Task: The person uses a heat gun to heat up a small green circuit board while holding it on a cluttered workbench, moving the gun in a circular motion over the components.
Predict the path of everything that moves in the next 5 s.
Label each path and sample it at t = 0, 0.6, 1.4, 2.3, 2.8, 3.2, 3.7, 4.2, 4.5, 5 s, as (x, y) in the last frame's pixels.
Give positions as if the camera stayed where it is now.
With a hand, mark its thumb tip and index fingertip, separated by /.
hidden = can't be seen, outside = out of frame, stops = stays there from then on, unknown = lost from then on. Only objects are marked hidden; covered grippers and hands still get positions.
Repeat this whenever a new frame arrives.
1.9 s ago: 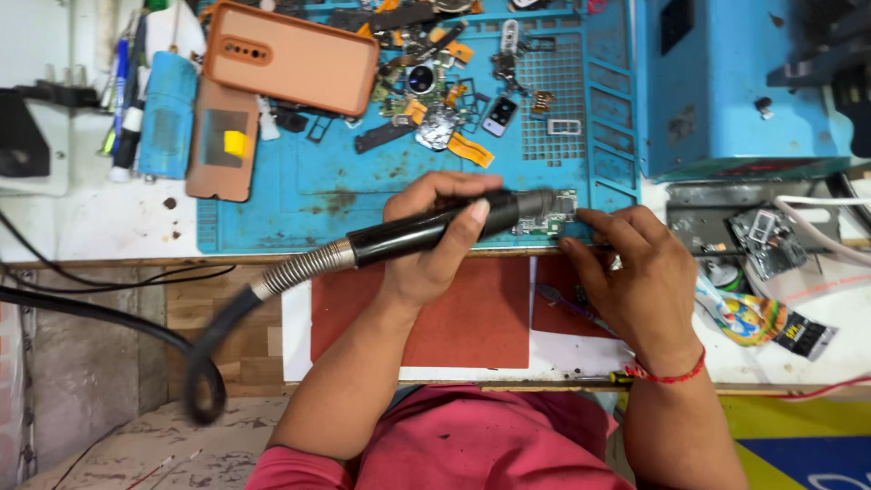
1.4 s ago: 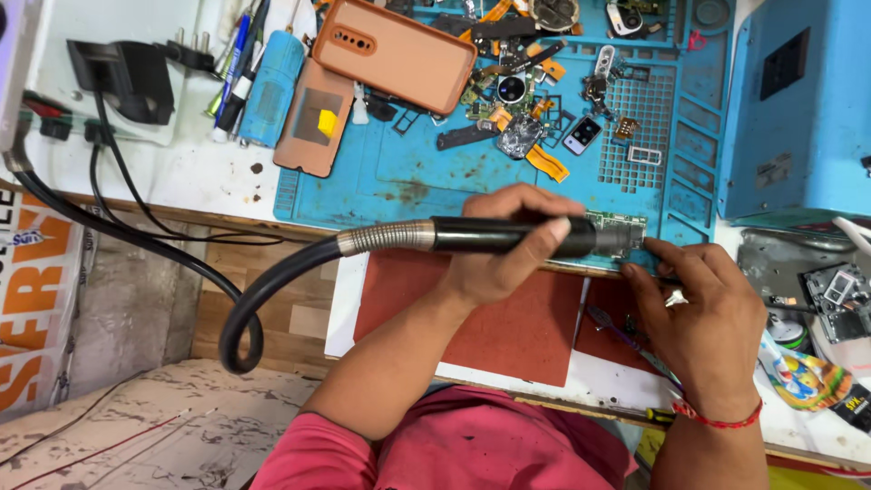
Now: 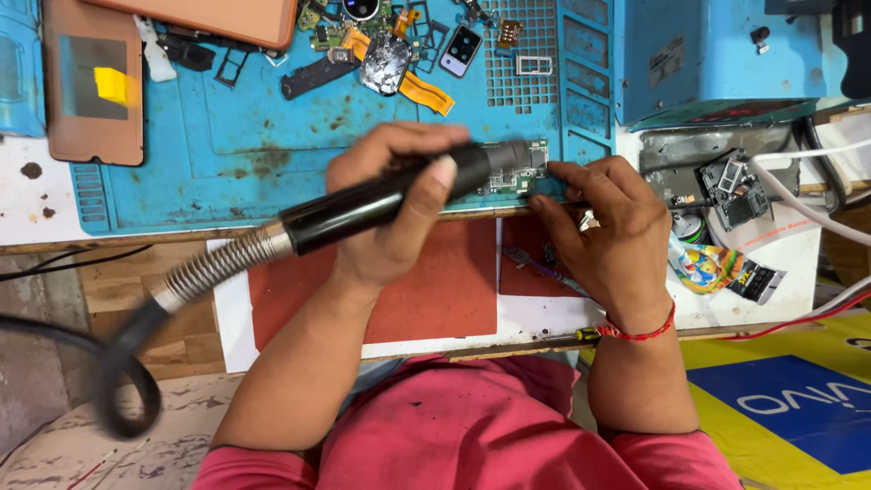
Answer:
black heat gun with hose: (388, 199) (389, 201) (368, 194) (370, 205) (356, 192) (367, 210) (364, 205) (363, 196) (354, 196) (326, 194)
left hand: (451, 173)/(446, 156) (447, 175)/(437, 150) (422, 159)/(421, 140) (424, 180)/(428, 163) (409, 156)/(408, 139) (423, 181)/(429, 168) (415, 172)/(421, 159) (404, 158)/(401, 139) (395, 155)/(397, 140) (375, 153)/(378, 149)

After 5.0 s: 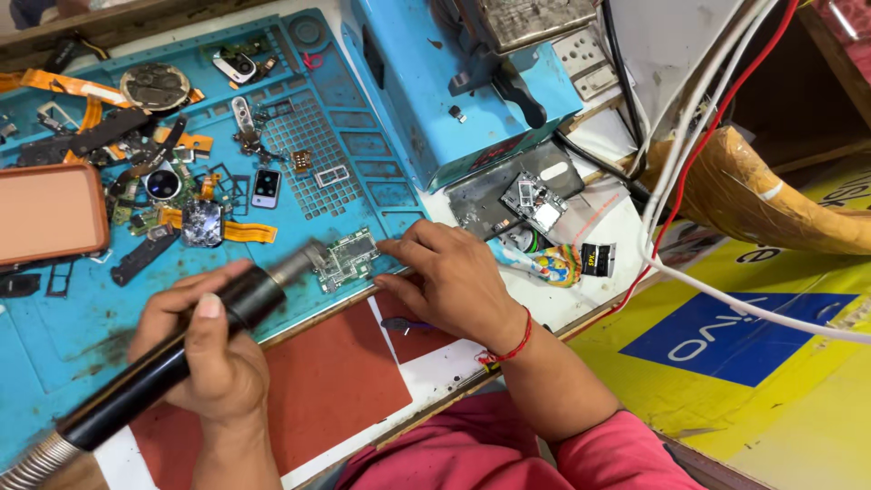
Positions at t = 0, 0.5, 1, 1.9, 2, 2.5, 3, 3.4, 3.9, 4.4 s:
black heat gun with hose: (177, 357) (195, 363) (189, 364) (160, 364) (169, 367) (182, 355) (190, 342) (222, 351) (200, 357) (186, 355)
left hand: (209, 302)/(218, 294) (231, 307)/(238, 296) (224, 303)/(238, 303) (191, 301)/(204, 293) (205, 299)/(218, 297) (220, 304)/(228, 297) (223, 296)/(230, 281) (250, 303)/(257, 287) (238, 307)/(240, 289) (221, 299)/(228, 286)

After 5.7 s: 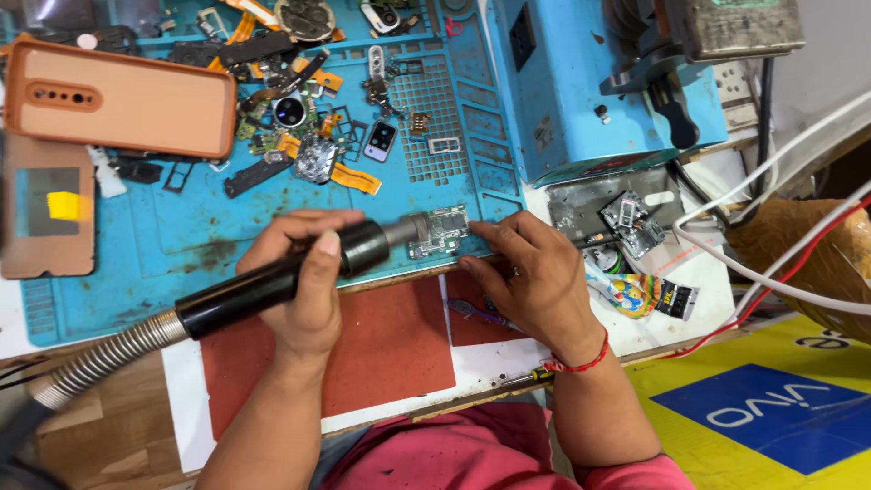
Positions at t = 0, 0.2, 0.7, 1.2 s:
black heat gun with hose: (284, 280) (301, 286) stops
left hand: (331, 237)/(338, 228) (345, 246)/(351, 237) (344, 245)/(350, 236) (352, 247)/(355, 237)

